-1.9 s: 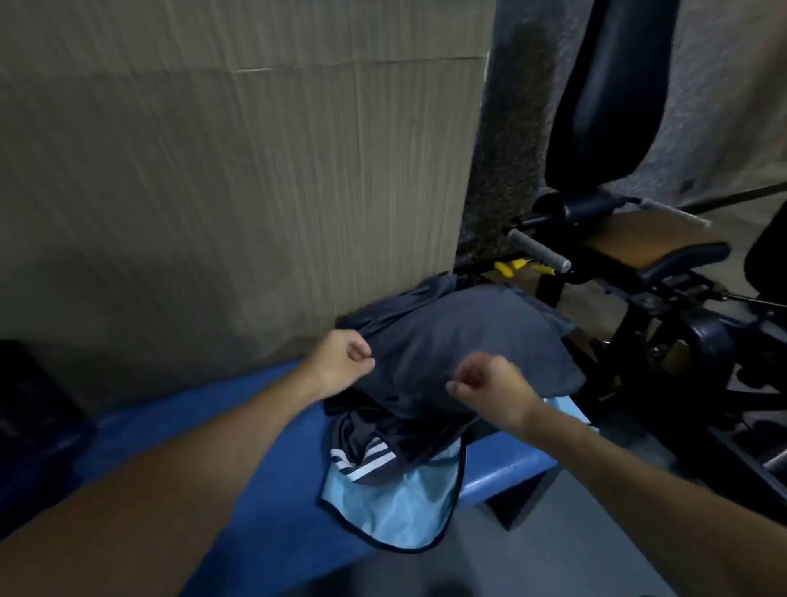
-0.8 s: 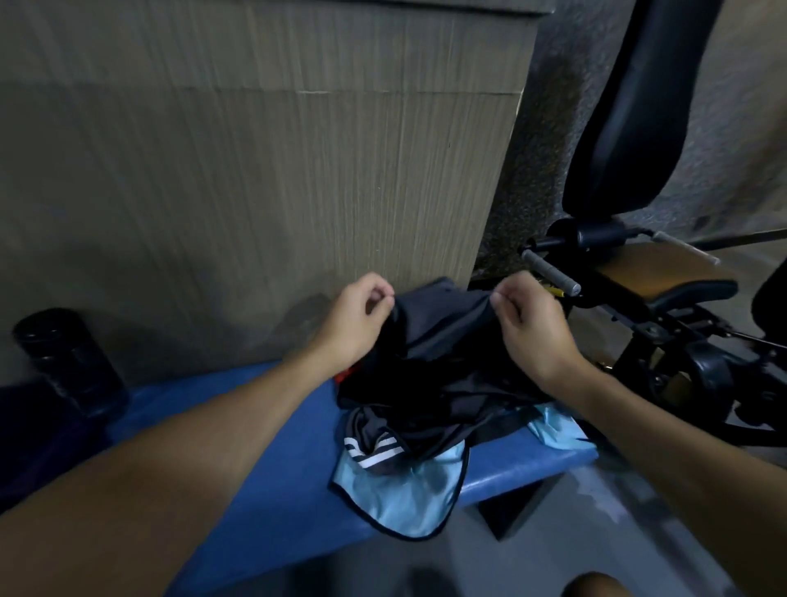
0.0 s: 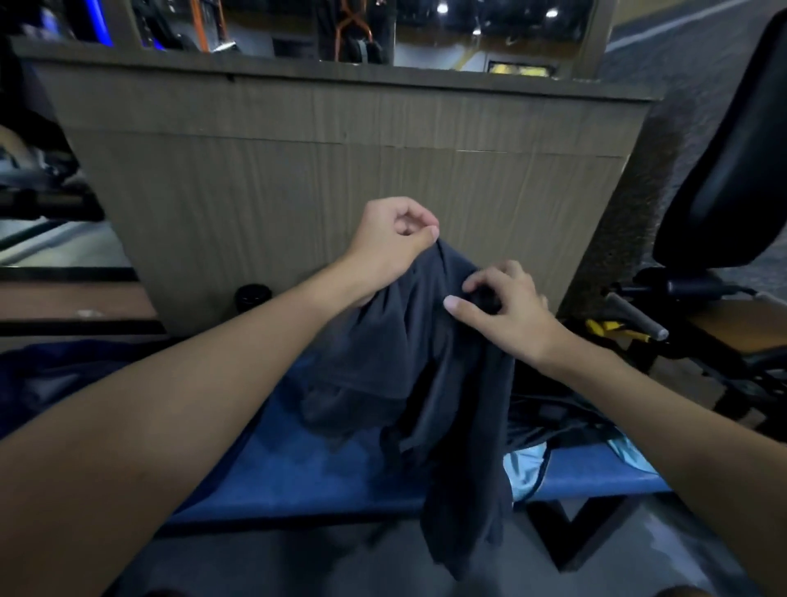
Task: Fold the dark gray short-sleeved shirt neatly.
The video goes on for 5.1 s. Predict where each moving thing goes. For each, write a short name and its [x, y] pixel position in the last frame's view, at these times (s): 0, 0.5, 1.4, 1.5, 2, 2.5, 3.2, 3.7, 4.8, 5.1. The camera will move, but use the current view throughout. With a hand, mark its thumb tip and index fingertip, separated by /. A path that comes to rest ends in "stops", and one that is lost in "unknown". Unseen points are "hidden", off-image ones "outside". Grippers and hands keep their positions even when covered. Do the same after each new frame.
dark gray short-sleeved shirt: [424, 375] [454, 385] [503, 380] [501, 379] [491, 387] [500, 416] [451, 397] [473, 417] [465, 405] [470, 402]
left hand: [431, 232]/[434, 230] [461, 306]/[452, 262] [455, 273]/[448, 284] [455, 235]/[453, 257] [417, 194]/[400, 221] [506, 292]/[493, 246] [428, 246]/[434, 206] [461, 228]/[467, 237] [489, 304]/[477, 244] [470, 249]/[473, 257]
right hand: [443, 303]/[462, 293] [501, 244]/[508, 251] [554, 229]/[535, 243] [560, 230]/[540, 254] [584, 224]/[561, 238] [533, 219]/[510, 240] [515, 291]/[524, 308] [492, 343]/[486, 342] [496, 275]/[502, 300] [496, 300]/[494, 306]

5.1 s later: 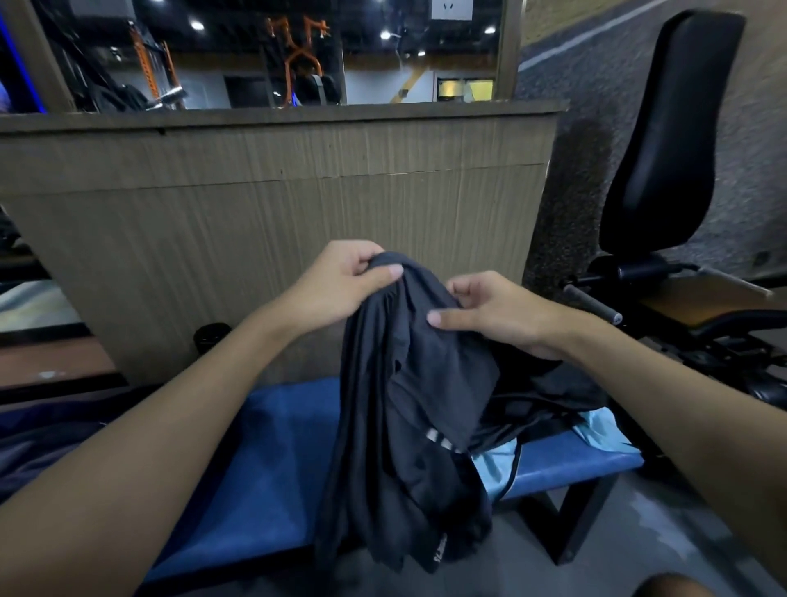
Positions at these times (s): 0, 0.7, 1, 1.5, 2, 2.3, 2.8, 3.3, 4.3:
dark gray short-sleeved shirt: [412, 412] [414, 417] [402, 414] [413, 424] [391, 427] [394, 445] [409, 438] [389, 431] [401, 443]
left hand: [397, 270]/[401, 276] [399, 250]/[408, 250] [335, 277]/[369, 265] [390, 289]/[397, 296] [350, 308]/[378, 305] [406, 320]/[400, 287] [366, 271]/[381, 268] [333, 265]/[335, 281] [320, 269]/[319, 287]
right hand: [426, 313]/[428, 319] [415, 282]/[420, 269] [423, 291]/[443, 305] [395, 302]/[408, 312] [424, 331]/[426, 341] [406, 302]/[412, 308] [420, 379]/[426, 377] [447, 320]/[458, 330] [448, 324]/[462, 326]

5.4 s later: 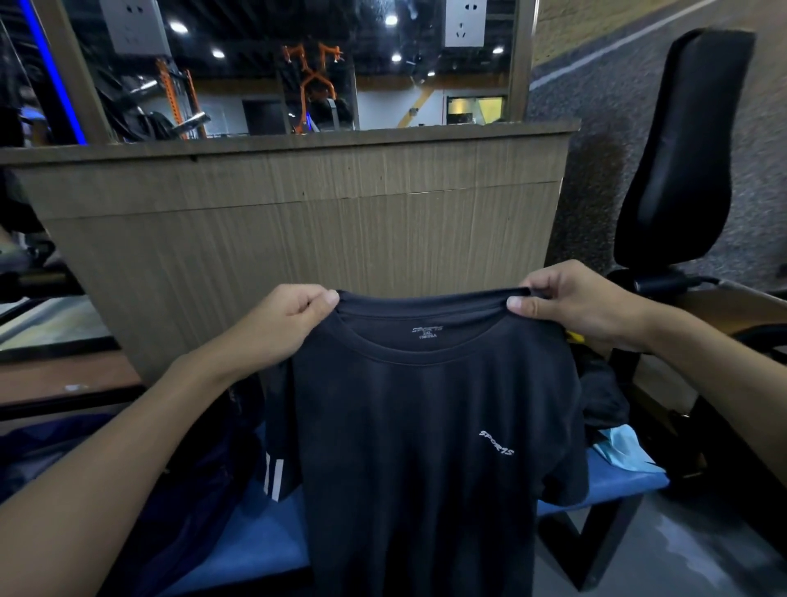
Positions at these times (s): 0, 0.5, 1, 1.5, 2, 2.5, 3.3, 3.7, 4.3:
dark gray short-sleeved shirt: [421, 462] [436, 450] [435, 453] [454, 455] [420, 453] [414, 449] [430, 448] [437, 447] [354, 355]
left hand: [341, 287]/[314, 325] [337, 273]/[314, 318] [343, 279]/[323, 314] [402, 284]/[372, 315] [418, 288]/[394, 320] [413, 308]/[413, 320] [390, 327]/[402, 333] [387, 358]/[391, 372] [383, 190]/[386, 193]
right hand: [496, 299]/[512, 316] [510, 289]/[531, 316] [517, 285]/[539, 313] [472, 302]/[485, 315] [426, 331]/[423, 325] [429, 334]/[410, 301] [447, 314]/[446, 312] [433, 304]/[433, 303] [438, 218]/[437, 214]

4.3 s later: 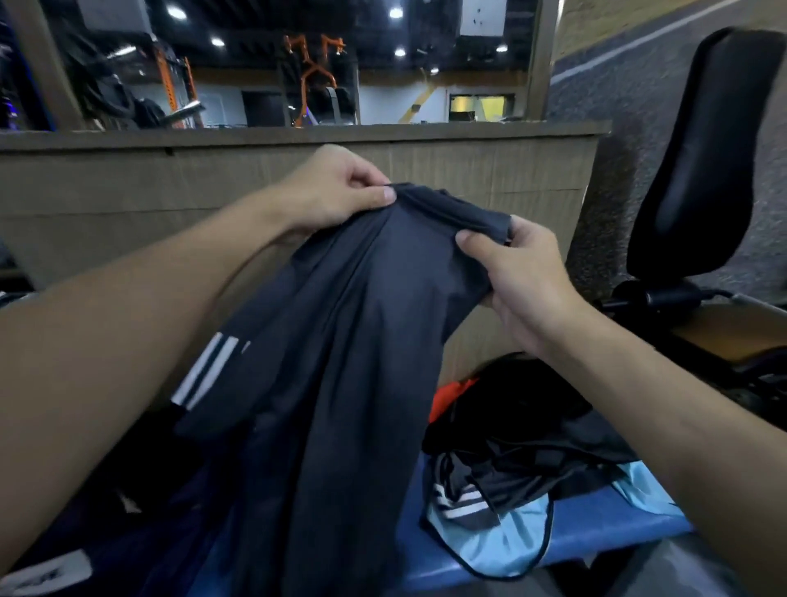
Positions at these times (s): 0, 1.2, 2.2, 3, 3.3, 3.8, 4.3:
dark gray short-sleeved shirt: [350, 394] [465, 493] [440, 496] [426, 508] [426, 517] [420, 512] [420, 493]
left hand: [391, 196]/[393, 200] [455, 416]/[454, 409] [332, 503]/[330, 491] [310, 500]/[299, 488] [304, 525]/[290, 527] [288, 479]/[282, 483] [312, 510]/[320, 508]
right hand: [457, 234]/[455, 228] [505, 413]/[503, 399] [366, 482]/[368, 482] [368, 534]/[367, 524] [365, 507]/[367, 502] [387, 466]/[386, 465] [355, 564]/[345, 544]

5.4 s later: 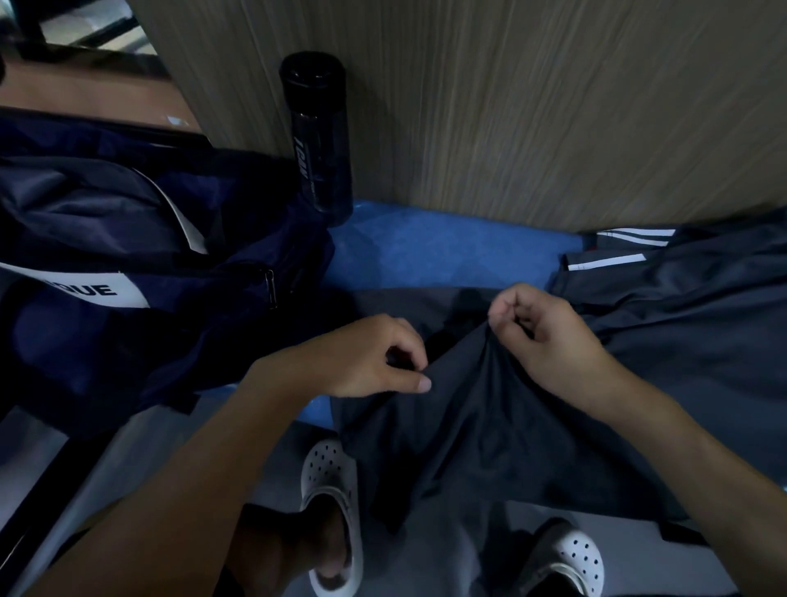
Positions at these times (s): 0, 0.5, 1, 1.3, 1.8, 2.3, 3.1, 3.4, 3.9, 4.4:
dark gray short-sleeved shirt: [590, 412] [598, 379] [577, 421] [573, 414] [588, 405] stops
left hand: [431, 386]/[426, 381] [417, 334]/[428, 333] [375, 308]/[392, 304] [369, 407]/[413, 349] [376, 348]/[366, 341] [348, 312]/[370, 310] [341, 311]/[354, 302] [395, 331]/[374, 287] [406, 332]/[394, 282] [398, 300]/[386, 288]
right hand: [492, 320]/[491, 326] [455, 382]/[459, 379] [480, 328]/[482, 330] [490, 339]/[481, 327] [520, 323]/[548, 325] [534, 327]/[545, 318] [547, 306]/[557, 303] [549, 307]/[554, 305] [546, 343]/[559, 317] [545, 320]/[550, 310]

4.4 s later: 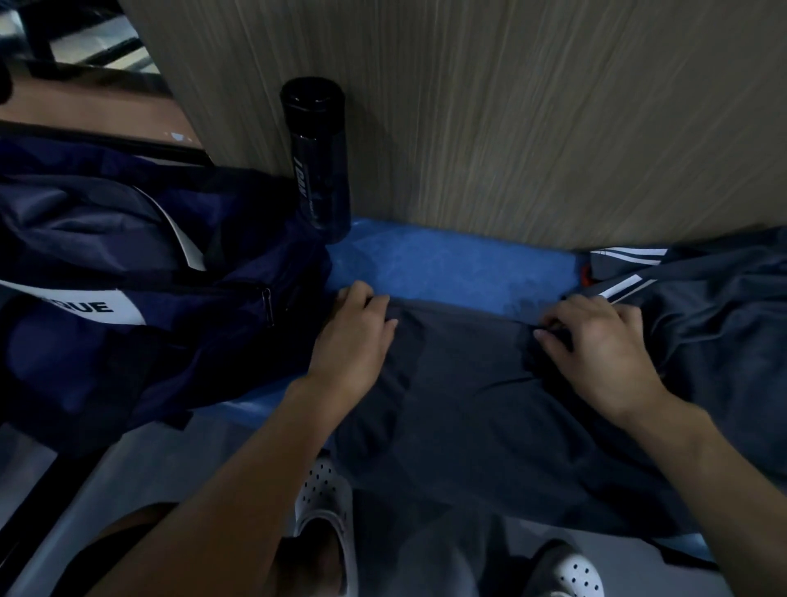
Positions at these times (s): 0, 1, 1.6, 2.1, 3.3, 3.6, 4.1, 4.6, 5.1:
dark gray short-sleeved shirt: [584, 418] [611, 390] [634, 374] [641, 394] [735, 415] [674, 401] [618, 393] [634, 381] [632, 383]
left hand: [394, 318]/[382, 305] [408, 355]/[404, 309] [436, 357]/[436, 308] [764, 290]/[763, 254] outside [678, 283]/[681, 268] [637, 279]/[643, 262] [676, 216]/[687, 216] [665, 267]/[666, 261]
right hand: [540, 338]/[545, 329] [484, 391]/[478, 344] [538, 374]/[535, 355] outside outside outside [772, 300]/[766, 281] outside [756, 274]/[784, 246]

